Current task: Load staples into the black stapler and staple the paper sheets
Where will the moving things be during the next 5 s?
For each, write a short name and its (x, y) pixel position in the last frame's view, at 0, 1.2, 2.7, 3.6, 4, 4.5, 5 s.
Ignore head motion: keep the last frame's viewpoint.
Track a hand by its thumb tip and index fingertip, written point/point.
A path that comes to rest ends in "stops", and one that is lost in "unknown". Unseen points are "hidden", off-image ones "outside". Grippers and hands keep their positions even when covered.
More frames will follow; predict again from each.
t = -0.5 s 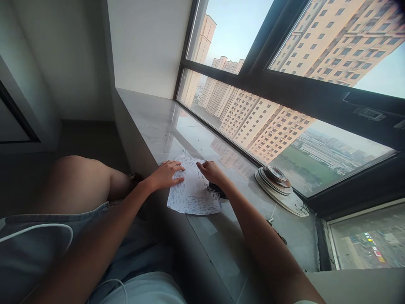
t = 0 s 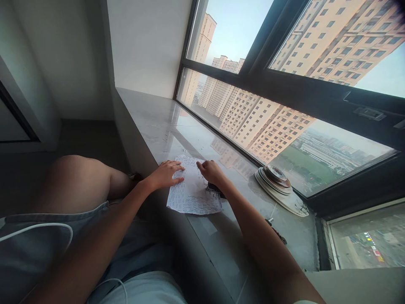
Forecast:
black stapler: (215, 188) (215, 188) (215, 188) (215, 188) (221, 187) (235, 178) (192, 162)
right hand: (197, 162)/(203, 175) (197, 165)/(202, 177) (194, 169)/(198, 173) (192, 170)/(197, 176) (228, 197)/(221, 188) (236, 178)/(235, 177) (196, 162)/(194, 159)

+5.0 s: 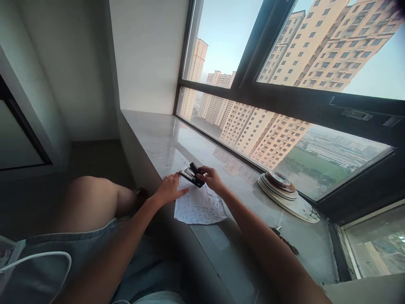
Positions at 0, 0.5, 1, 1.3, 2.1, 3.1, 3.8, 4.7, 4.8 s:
black stapler: (193, 175) (195, 179) (198, 181) (198, 181) (198, 182) (197, 182) (192, 177) stops
left hand: (188, 189)/(184, 176) (186, 187)/(184, 177) (186, 186)/(187, 180) (185, 186)/(186, 181) (185, 186)/(186, 181) (184, 186)/(185, 180) (174, 171)/(175, 168) (173, 174)/(178, 172) (174, 174)/(178, 172)
right hand: (197, 173)/(196, 171) (197, 180)/(194, 175) (210, 178)/(201, 175) (211, 180)/(201, 177) (211, 181)/(201, 177) (208, 179)/(199, 175) (196, 183)/(191, 175) (195, 184)/(186, 181) (196, 183)/(187, 180)

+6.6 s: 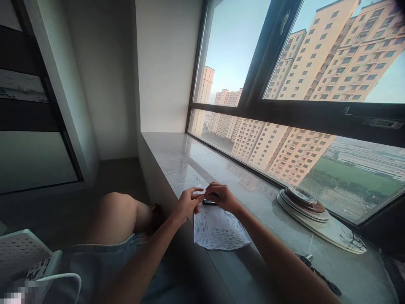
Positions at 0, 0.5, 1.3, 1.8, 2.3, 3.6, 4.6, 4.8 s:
black stapler: (210, 200) (210, 200) (218, 195) (213, 187) (213, 186) (213, 191) (217, 194) (217, 194)
strip of staples: (199, 193) hidden hidden (193, 184) (197, 185) hidden hidden hidden
left hand: (207, 193)/(204, 189) (195, 177)/(200, 177) (192, 182)/(194, 184) (196, 185)/(198, 183) (199, 186)/(201, 185) (200, 196)/(202, 183) (188, 180)/(194, 179) (187, 180)/(194, 179)
right hand: (207, 193)/(206, 194) (235, 191)/(229, 188) (221, 202)/(216, 196) (215, 198)/(212, 192) (215, 197)/(213, 192) (215, 196)/(215, 192) (224, 187)/(222, 180) (218, 184)/(215, 178)

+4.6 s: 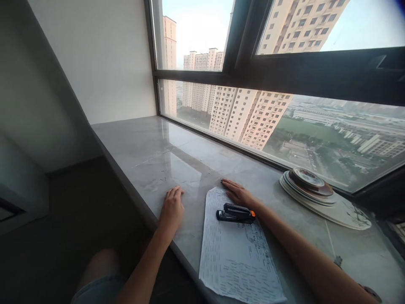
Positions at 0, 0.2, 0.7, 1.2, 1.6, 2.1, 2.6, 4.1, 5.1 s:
black stapler: (236, 214) (236, 214) (236, 214) (236, 214) (236, 214) (236, 214) (236, 214) (236, 214) (259, 204)
handwritten paper sheets: (237, 248) (237, 248) (237, 248) (237, 248) (237, 248) (237, 248) (237, 248) (214, 232) (211, 222)
left hand: (177, 198)/(186, 192) (177, 198)/(185, 193) (176, 199)/(184, 191) (189, 200)/(189, 192) (188, 200)/(190, 191) (189, 203)/(189, 193) (185, 202)/(189, 195) (190, 210)/(193, 200) (184, 208)/(189, 199)
right hand: (227, 191)/(221, 181) (218, 190)/(211, 180) (212, 191)/(206, 181) (212, 187)/(207, 179) (212, 187)/(207, 179) (212, 188)/(208, 182) (212, 187)/(208, 180) (232, 188)/(224, 193) (272, 206)/(263, 196)

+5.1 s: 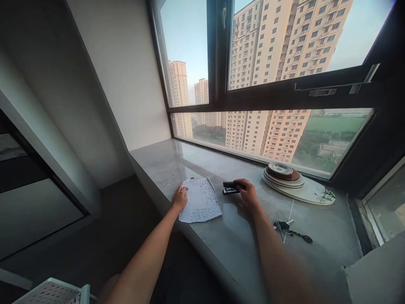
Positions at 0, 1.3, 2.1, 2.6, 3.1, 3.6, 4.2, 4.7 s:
black stapler: (232, 187) (226, 195) (219, 193) (222, 194) (222, 196) (222, 198) (228, 199) (225, 191)
left hand: (184, 194)/(188, 189) (218, 207)/(216, 196) (219, 209)/(212, 195) stops
right hand: (238, 187)/(233, 182) (226, 189)/(224, 191) (215, 186)/(217, 192) (213, 189)/(216, 194) (213, 191)/(215, 195) (214, 193)/(215, 196) (212, 192)/(213, 195) (225, 194)/(225, 187)

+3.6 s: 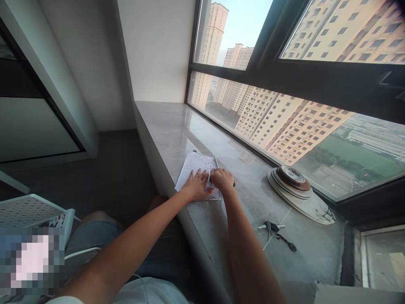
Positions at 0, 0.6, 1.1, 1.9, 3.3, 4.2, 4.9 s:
black stapler: (220, 180) (226, 184) (225, 175) (236, 163) (215, 174) (212, 172) (211, 165)
handwritten paper sheets: (198, 177) (200, 176) (202, 175) (207, 177) (214, 188) stops
left hand: (214, 190)/(211, 174) (214, 190)/(211, 173) (213, 188)/(210, 174) (209, 186)/(212, 184) (199, 162)/(203, 163) (197, 156)/(202, 162) (196, 157)/(200, 159)
right hand: (214, 174)/(213, 176) (212, 171)/(212, 174) (225, 178)/(226, 171) (233, 165)/(236, 164) (229, 176)/(223, 169) (222, 174)/(218, 169) (216, 168)/(216, 166)

